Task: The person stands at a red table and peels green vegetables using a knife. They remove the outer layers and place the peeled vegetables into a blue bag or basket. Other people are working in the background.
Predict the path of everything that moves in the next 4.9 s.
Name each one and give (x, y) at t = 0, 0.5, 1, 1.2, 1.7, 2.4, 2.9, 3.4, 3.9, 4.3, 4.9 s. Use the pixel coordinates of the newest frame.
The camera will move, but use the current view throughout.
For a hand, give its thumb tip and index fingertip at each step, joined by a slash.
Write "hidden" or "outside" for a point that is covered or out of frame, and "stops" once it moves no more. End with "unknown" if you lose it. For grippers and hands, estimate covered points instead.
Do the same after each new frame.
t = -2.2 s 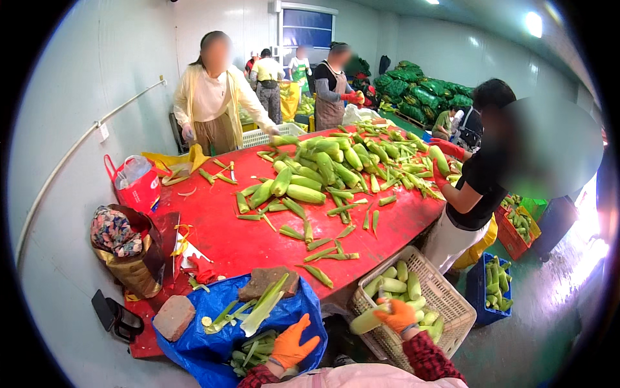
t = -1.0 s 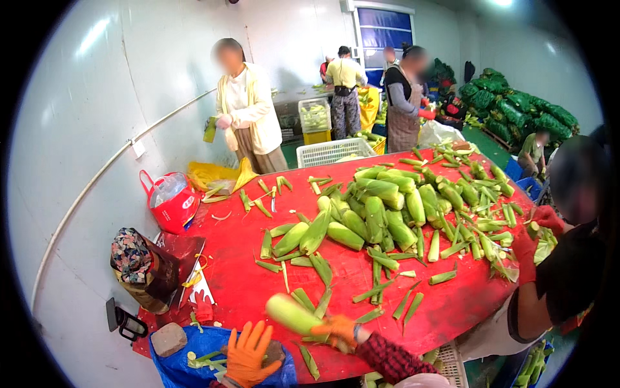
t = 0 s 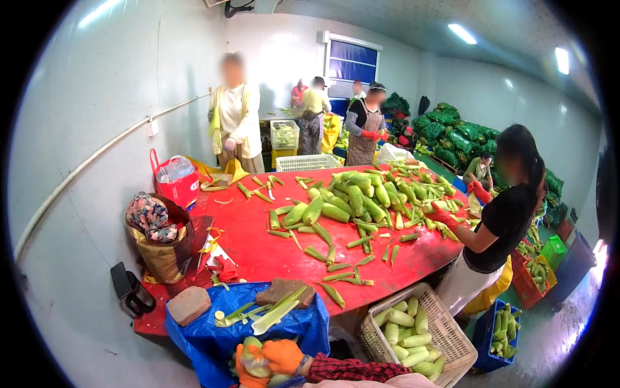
small knife with wooden handle: hidden (300, 326) hidden hidden hidden (281, 345) (311, 343) (369, 312) (414, 280) (370, 211) hidden
light green corn ear: (254, 357) (232, 358) (265, 360) (268, 360) (268, 362) (259, 364) (249, 360) (271, 350) (403, 322) hidden hidden
green corn ear: (356, 200) (356, 200) (356, 200) (356, 200) (356, 200) (356, 200) (356, 200) (356, 200) (356, 200) (356, 200) (326, 242)
left hand: (246, 349)/(257, 343) (212, 350)/(239, 336) (250, 343)/(252, 337) (252, 346)/(255, 340) (255, 347)/(263, 342) (263, 355)/(264, 347) (252, 358)/(252, 346) (286, 361)/(269, 336) (290, 323)/(288, 312) (281, 309)/(277, 305) (316, 283)/(312, 260)
right hand: (265, 362)/(252, 348) (292, 334)/(298, 337) (264, 359)/(267, 358) (273, 359)/(270, 357) (277, 359)/(276, 359) (279, 362)/(274, 363) (294, 338)/(290, 338) (269, 359)/(267, 330) (398, 287)/(396, 287) (361, 217)/(368, 216) (336, 254)/(334, 264)

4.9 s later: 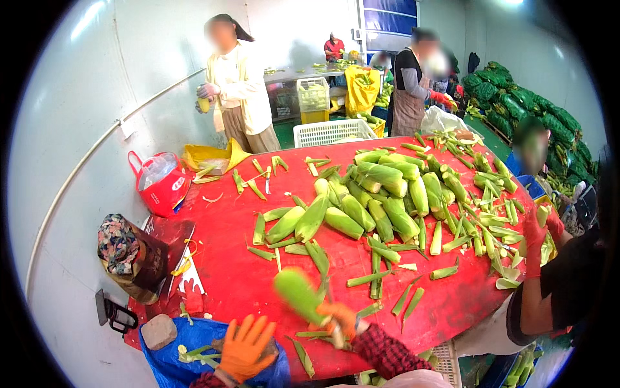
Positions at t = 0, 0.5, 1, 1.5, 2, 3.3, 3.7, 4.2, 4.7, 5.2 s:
small knife with wooden handle: hidden hidden outside outside outside outside outside (200, 376) (203, 383) (216, 381)
green corn ear: (301, 296) outside outside outside outside outside (191, 387) outside outside outside
left hand: (271, 356)/(268, 327) (192, 381)/(209, 371) outside outside outside/(205, 384) outside/(209, 377) (175, 373)/(191, 369) (174, 384)/(181, 368) outside/(203, 379) outside/(203, 376)
right hand: (320, 306)/(316, 316) outside outside outside outside outside outside outside/(202, 377) outside outside

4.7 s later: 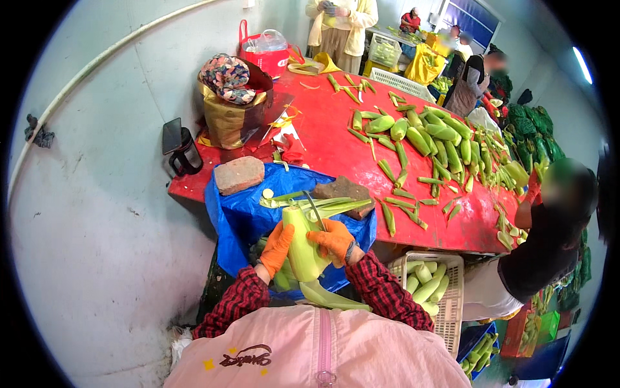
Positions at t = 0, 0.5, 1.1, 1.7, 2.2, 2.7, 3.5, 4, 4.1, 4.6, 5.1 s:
small knife with wooden handle: (317, 215) (324, 218) (331, 221) (340, 214) (348, 207) (360, 218) (334, 277) (323, 233) (317, 243) (311, 256) hidden
green corn ear: (301, 244) (297, 234) (296, 235) (256, 215) (316, 209) (325, 231) (324, 237) (316, 231) (311, 243) (304, 252) (322, 248)
left hand: (290, 227)/(298, 222) (306, 231)/(297, 218) (305, 237)/(297, 210) (262, 201)/(250, 190) (303, 239)/(289, 192) (313, 264)/(312, 227) (336, 256)/(331, 208) (326, 254)/(326, 217) (320, 265)/(321, 230) (314, 275)/(312, 241) (336, 239)/(337, 218)
right hand: (309, 234)/(310, 237) (308, 235)/(310, 237) (314, 232)/(312, 232) (327, 226)/(333, 226) (333, 197)/(321, 192) (345, 212)/(336, 211) (340, 247)/(319, 257) (339, 240)/(330, 217) (333, 242)/(321, 222) (322, 263)/(315, 245) (334, 268)/(335, 243)

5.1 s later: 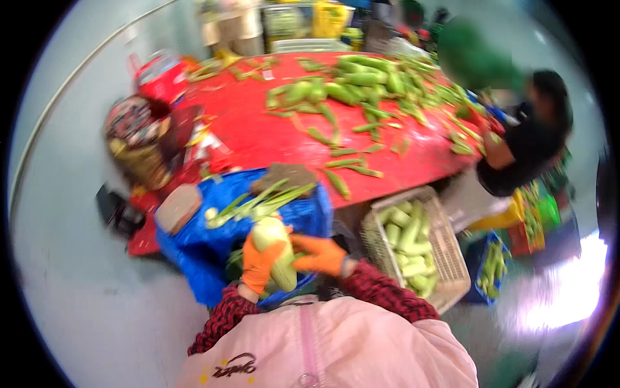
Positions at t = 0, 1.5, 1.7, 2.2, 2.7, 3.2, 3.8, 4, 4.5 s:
small knife with wooden handle: hidden hidden hidden (276, 264) (262, 285) (265, 284) hidden hidden hidden
green corn ear: (341, 94) (321, 111) (315, 143) (242, 251) (246, 279) (248, 284) (253, 293) (235, 285) (259, 279)
left hand: (282, 239)/(275, 217) (292, 173)/(278, 162) (308, 173)/(301, 138) (219, 239)/(238, 225) (231, 255)/(243, 247) (238, 261)/(253, 258) (233, 273)/(256, 264) (217, 273)/(237, 258) (254, 255)/(254, 250)
right hand: (297, 266)/(288, 239) (325, 133)/(328, 138) (317, 159)/(311, 164) (292, 256)/(258, 230) (276, 267)/(235, 250) (270, 287)/(248, 261) (280, 214)/(282, 219) (274, 220)/(276, 228) (263, 265)/(266, 265)

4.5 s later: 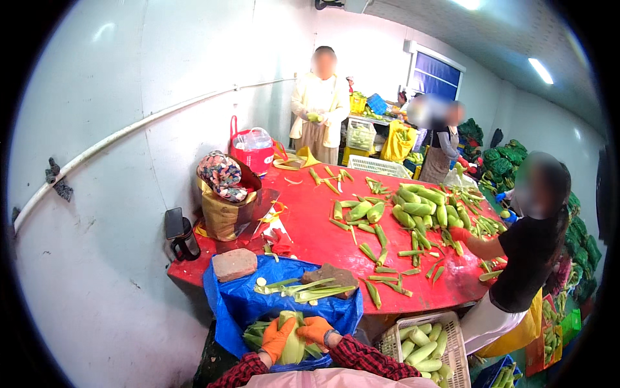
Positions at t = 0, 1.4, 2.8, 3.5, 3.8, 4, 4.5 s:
green corn ear: (290, 338) (274, 323) (361, 328) hidden hidden hidden hidden
left hand: (292, 320)/(291, 318) (277, 313)/(272, 297) (279, 307)/(278, 313) (289, 282)/(283, 285) (279, 285)/(272, 290) (279, 287)/(269, 293) (341, 260)/(330, 250)
right hand: (295, 331)/(296, 333) (286, 312)/(288, 299) (368, 321)/(367, 319) (458, 179)/(467, 171) (428, 242)/(429, 246) (419, 236)/(423, 239) (412, 237)/(406, 248)

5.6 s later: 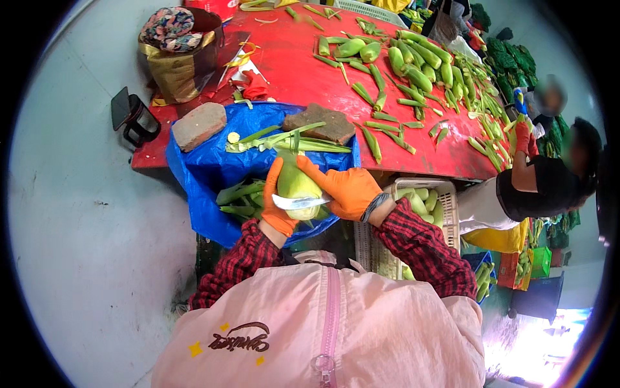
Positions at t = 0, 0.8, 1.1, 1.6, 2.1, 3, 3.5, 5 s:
small knife with wooden handle: (304, 202) (264, 189) hidden hidden hidden (301, 185) hidden hidden
green corn ear: (298, 186) (264, 208) (249, 198) (227, 183) (245, 188) (285, 197) (265, 168) (373, 174)
left hand: (277, 160)/(301, 158) (253, 171)/(272, 172) (267, 167)/(280, 170) (232, 163)/(243, 162) (274, 169)/(277, 165) (274, 165)/(290, 166) (270, 163)/(262, 147) (368, 199)/(370, 163)
right hand: (328, 194)/(304, 159) (267, 201)/(259, 185) (260, 179)/(263, 181) (317, 159)/(317, 174) (283, 197)/(286, 200) (291, 201)/(283, 199) (290, 163)/(298, 149) (359, 176)/(366, 154)

